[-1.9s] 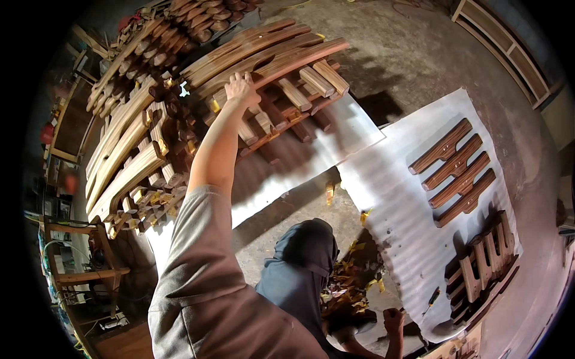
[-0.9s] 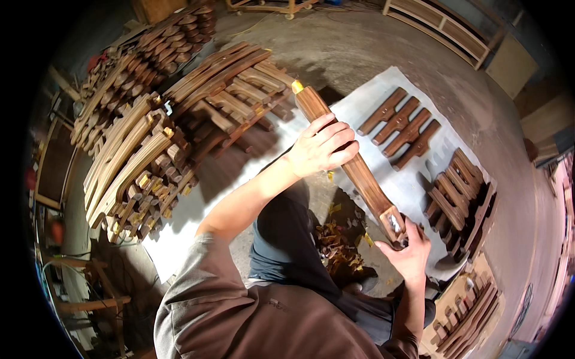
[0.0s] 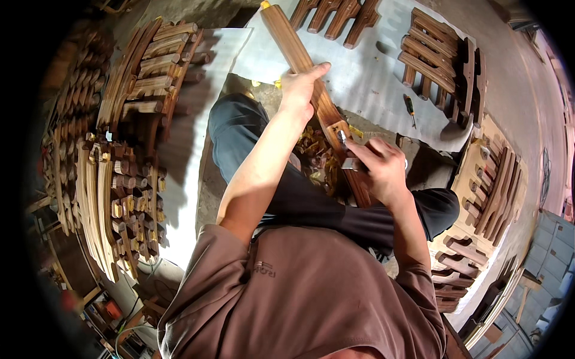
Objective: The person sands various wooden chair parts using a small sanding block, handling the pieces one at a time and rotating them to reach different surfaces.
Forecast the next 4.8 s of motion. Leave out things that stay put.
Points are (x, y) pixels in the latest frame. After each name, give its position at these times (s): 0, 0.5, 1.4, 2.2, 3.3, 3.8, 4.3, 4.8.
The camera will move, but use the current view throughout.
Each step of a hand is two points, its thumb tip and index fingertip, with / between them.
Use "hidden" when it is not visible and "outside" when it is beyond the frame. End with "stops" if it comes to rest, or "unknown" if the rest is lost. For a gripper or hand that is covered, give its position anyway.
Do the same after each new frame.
curved wooden chair part: (321, 103) (327, 105) (338, 116) (345, 120) (285, 26) (342, 43) (318, 69) (259, 101)
small metal utility knife: (358, 164) (349, 157) (385, 166) (383, 147) (399, 142) (452, 74) (449, 109) (381, 129)
yellow tape strip: (265, 4) (283, 6) hidden hidden outside (369, 9) (404, 87) (350, 124)
left hand: (327, 64)/(319, 66) (337, 70)/(329, 70) (346, 77)/(339, 78) (353, 81)/(344, 82) (295, 1)/outside (345, 62)/(325, 30) (312, 77)/(319, 49) (258, 104)/(280, 88)
right hand: (361, 164)/(351, 142) (357, 154)/(357, 146) (389, 164)/(385, 149) (396, 150)/(394, 141) (391, 140)/(398, 142) (416, 62)/(431, 42) (416, 95)/(420, 83) (369, 116)/(369, 114)

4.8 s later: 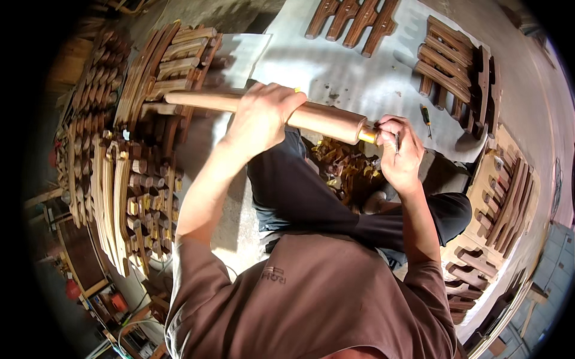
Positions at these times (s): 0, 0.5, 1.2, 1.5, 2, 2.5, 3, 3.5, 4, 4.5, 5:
curved wooden chair part: (279, 109) (253, 115) (251, 121) (268, 122) (268, 150) (268, 151) (261, 154) (260, 154) (258, 148) (251, 150) (254, 153)
small metal utility knife: (397, 141) (391, 125) (384, 135) (382, 115) (387, 127) (396, 136) (375, 134) (367, 140) (389, 145) (364, 170) (377, 129)
yellow tape strip: (367, 136) (371, 118) (357, 134) (353, 120) (356, 126) (357, 126) (353, 134) (355, 136) (352, 155) (344, 164) (352, 150)
left hand: (278, 112)/(299, 98) (286, 122)/(298, 103) (305, 137)/(317, 122) (311, 134)/(316, 111) (314, 139)/(329, 106) (320, 139)/(327, 107) (317, 148)/(316, 123) (316, 155)/(317, 125) (300, 163)/(314, 136) (294, 171)/(314, 144) (306, 168)/(316, 135)
right hand: (386, 128)/(386, 126) (380, 115)/(377, 109) (371, 129)/(371, 125) (368, 110)/(363, 113) (361, 129)/(365, 129) (386, 137)/(392, 133) (387, 140)/(389, 134) (384, 151)/(376, 136) (380, 144)/(366, 127) (359, 151)/(360, 151) (362, 134)/(362, 134)

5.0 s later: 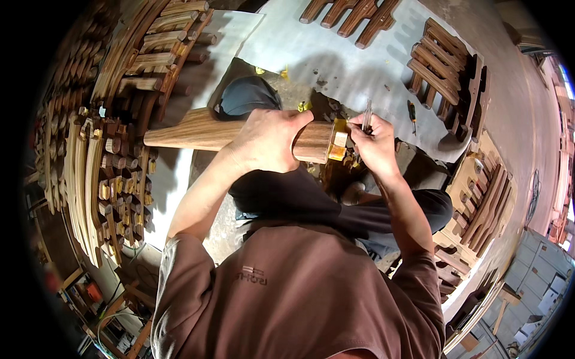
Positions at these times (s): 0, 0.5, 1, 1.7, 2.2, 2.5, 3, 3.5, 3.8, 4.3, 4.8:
curved wooden chair part: (236, 135) (234, 135) (230, 93) outside (441, 70) (522, 284) outside hidden hidden hidden hidden
curved wooden chair part: (125, 52) (125, 52) (125, 52) (125, 52) (125, 52) (125, 52) (125, 52) (125, 52) (125, 52) (125, 52) (128, 41)
small metal utility knife: (367, 120) (392, 145) (425, 168) hidden hidden hidden hidden hidden hidden hidden hidden
yellow tape strip: (340, 139) (349, 145) (456, 141) hidden hidden hidden hidden hidden hidden hidden hidden
left hand: (292, 154)/(304, 121) (298, 136)/(301, 102) (304, 95)/(313, 62) unknown
right hand: (351, 124)/(351, 124) (365, 158)/(368, 156) (465, 153)/(463, 142) (393, 142)/(384, 122) (401, 215)/(398, 174) (451, 304)/(457, 294) outside outside (425, 337)/(428, 333) (441, 180)/(439, 179) (389, 154)/(392, 159)

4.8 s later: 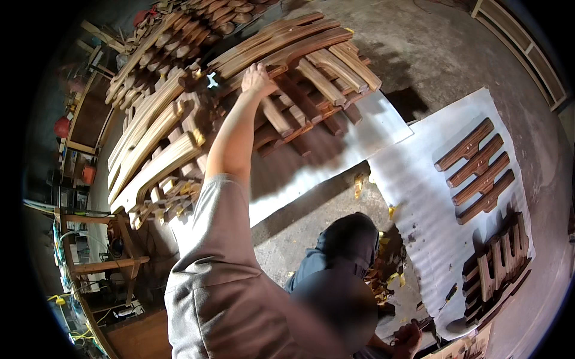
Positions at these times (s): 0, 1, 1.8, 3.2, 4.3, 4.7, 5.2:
curved wooden chair part: (287, 54) (374, 93) (476, 280) (356, 277) (338, 300) (339, 301) (343, 294)
small metal utility knife: hidden (452, 291) (448, 326) (434, 310) (396, 347) (405, 342) (411, 335)
yellow tape strip: hidden hidden hidden (424, 295) (397, 326) (400, 323) (405, 316)
left hand: (273, 81)/(261, 63) (363, 139)/(356, 114) (404, 319)/(419, 295) (245, 226)/(259, 216) (357, 302)/(379, 300) (359, 304)/(384, 300) (359, 300)/(384, 294)
right hand: (412, 321)/(412, 326) (437, 282)/(440, 276) (444, 319)/(448, 317) (423, 299)/(431, 293) (399, 331)/(402, 336) (395, 333)/(406, 329) (399, 324)/(400, 322)

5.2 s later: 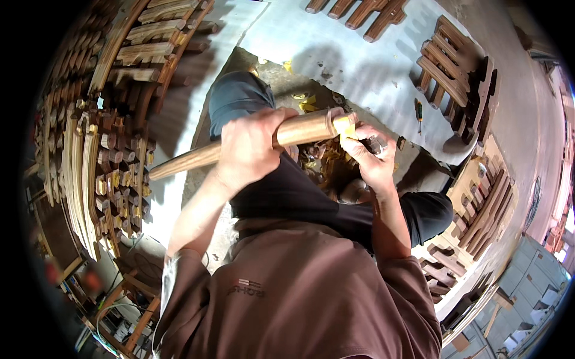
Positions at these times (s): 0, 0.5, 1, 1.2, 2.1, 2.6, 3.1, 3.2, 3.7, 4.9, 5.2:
curved wooden chair part: (252, 144) (254, 138) (229, 138) (215, 96) (303, 42) (494, 163) (480, 201) (478, 193) (480, 192) hidden hidden
small metal utility knife: (375, 146) (385, 117) (435, 160) (423, 164) (380, 176) (454, 223) (452, 232) (454, 226) (459, 231) hidden hidden
yellow tape strip: (345, 127) (351, 123) (394, 165) hidden hidden hidden hidden hidden hidden hidden hidden
left hand: (276, 141)/(295, 115) (270, 156)/(288, 127) (274, 129)/(274, 98) (252, 83)/(251, 42) outside (384, 55)/(382, 49) (302, 75)/(303, 76) (302, 74)/(302, 76) (291, 71)/(296, 75) (144, 72)/(131, 70) (126, 67)/(112, 64)
right hand: (346, 139)/(347, 138) (369, 109)/(369, 109) (410, 144)/(408, 136) (372, 149)/(368, 145) (330, 158)/(353, 150) (446, 217)/(456, 218) (449, 227)/(451, 229) (450, 224)/(454, 226) (456, 227)/(459, 233) (395, 143)/(394, 148) (392, 150)/(392, 156)

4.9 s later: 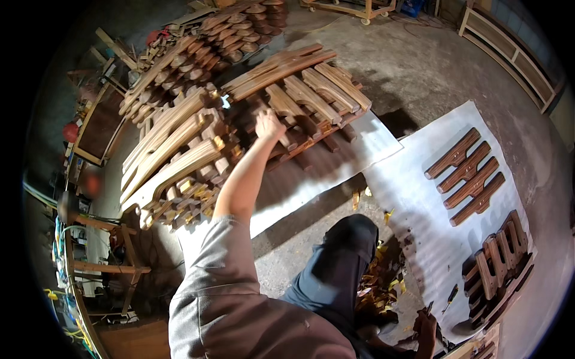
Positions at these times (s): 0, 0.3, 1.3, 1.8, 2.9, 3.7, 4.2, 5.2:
curved wooden chair part: (280, 73) (280, 73) (295, 70) (366, 117) (398, 291) (402, 307) (422, 239) (393, 254)
small metal utility knife: hidden hidden hidden (441, 282) (412, 333) (452, 346) (425, 326) (410, 310)
left hand: (281, 126)/(273, 113) (268, 103)/(259, 87) (274, 97)/(266, 85) (332, 124)/(337, 110) (397, 280)/(404, 277) (375, 268)/(387, 264) (435, 231)/(433, 196) (392, 209)/(392, 209)
right hand: (422, 312)/(419, 316) (416, 316)/(413, 321) (406, 316)/(403, 322) (433, 275)/(429, 280) (423, 329)/(424, 324) (445, 336)/(450, 336) (416, 320)/(415, 317) (411, 301)/(413, 302)

